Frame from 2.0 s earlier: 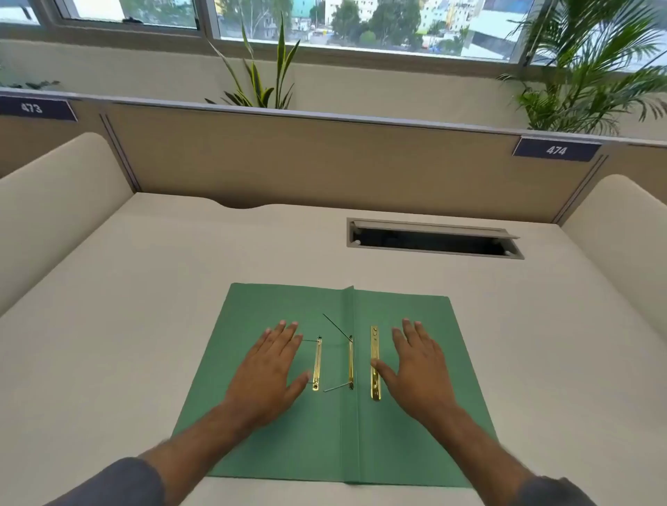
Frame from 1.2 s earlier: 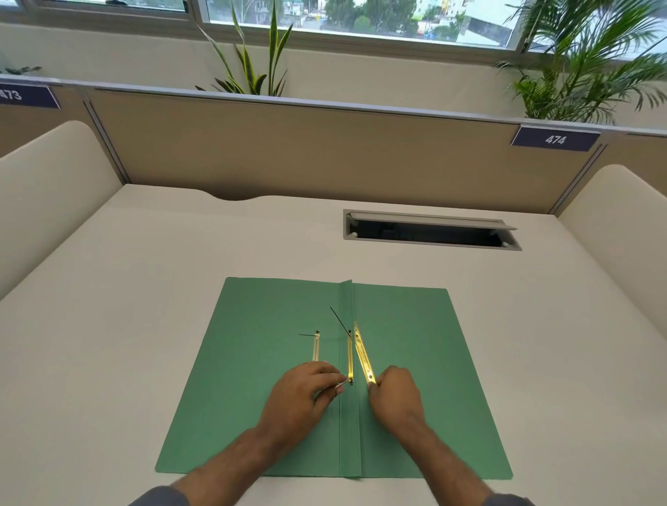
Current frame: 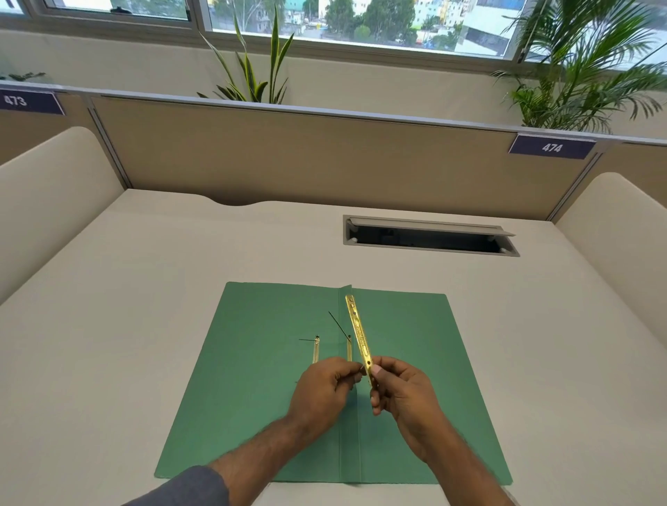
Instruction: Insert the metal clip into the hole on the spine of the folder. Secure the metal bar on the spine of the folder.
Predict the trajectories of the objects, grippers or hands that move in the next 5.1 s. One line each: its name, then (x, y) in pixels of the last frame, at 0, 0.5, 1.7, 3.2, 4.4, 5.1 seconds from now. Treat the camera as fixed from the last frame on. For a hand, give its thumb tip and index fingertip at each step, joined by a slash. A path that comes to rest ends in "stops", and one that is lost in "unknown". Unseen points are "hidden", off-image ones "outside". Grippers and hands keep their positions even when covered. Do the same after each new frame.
gold metal fastener bar: (362, 340) (360, 339) (332, 360) (339, 364) (349, 363) (352, 360)
left hand: (354, 373)/(365, 370) (352, 373)/(362, 371) (324, 350)/(334, 349) (330, 352)/(342, 351) (345, 354)/(349, 351) (351, 364)/(349, 344)
right hand: (371, 371)/(364, 367) (369, 374)/(362, 373) (337, 328)/(332, 309) (348, 336)/(342, 334) (360, 361)/(360, 346) (350, 370)/(354, 346)

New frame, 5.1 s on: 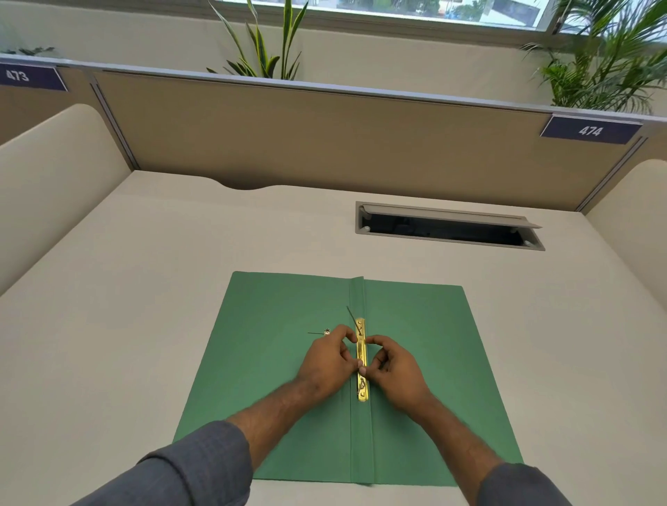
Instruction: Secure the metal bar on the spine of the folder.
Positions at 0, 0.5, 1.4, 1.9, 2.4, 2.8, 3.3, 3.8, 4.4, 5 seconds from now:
left hand: (361, 362)/(359, 341) (365, 367)/(366, 337) (371, 378)/(362, 338) (371, 379)/(363, 338) (371, 379)/(363, 337) (370, 377)/(363, 338) (362, 367)/(365, 347) (360, 365)/(363, 340) (352, 364)/(361, 343) (351, 369)/(363, 337)
right hand: (360, 368)/(364, 343) (364, 398)/(371, 392) (375, 404)/(366, 400) (366, 402)/(358, 410) (368, 407)/(362, 409) (375, 416)/(377, 413) (364, 336)/(363, 314) (374, 312)/(376, 315) (361, 313)/(362, 316) (364, 310)/(371, 306)

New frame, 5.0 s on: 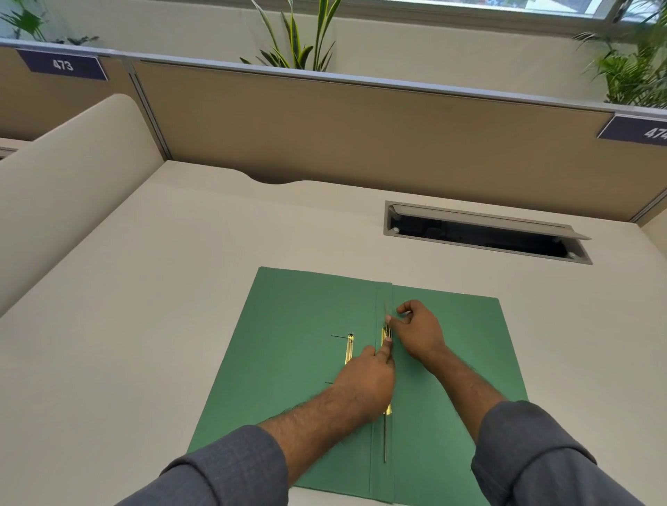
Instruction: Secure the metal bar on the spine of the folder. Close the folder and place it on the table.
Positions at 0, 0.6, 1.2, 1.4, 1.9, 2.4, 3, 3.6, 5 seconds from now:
green cardboard folder: (373, 380) (373, 380) (374, 367) (374, 367) (374, 363) (433, 373) (406, 383) (391, 382) (329, 239)
gold metal fastener bar: (388, 369) (387, 365) (385, 353) (385, 354) (382, 354) hidden hidden hidden hidden
left hand: (373, 379)/(387, 346) (369, 381)/(376, 355) (285, 367)/(256, 347) (260, 355)/(224, 348) (266, 275)/(282, 295) (411, 394)/(392, 356) (345, 407)/(324, 375) (348, 410)/(331, 365) (275, 278)/(277, 244)
right hand: (390, 318)/(398, 314) (391, 375)/(399, 356) (384, 391)/(392, 368) (384, 389)/(389, 367) (388, 393)/(388, 375) (530, 311)/(491, 315) (470, 397)/(475, 381) (446, 406)/(462, 382) (386, 303)/(375, 283)

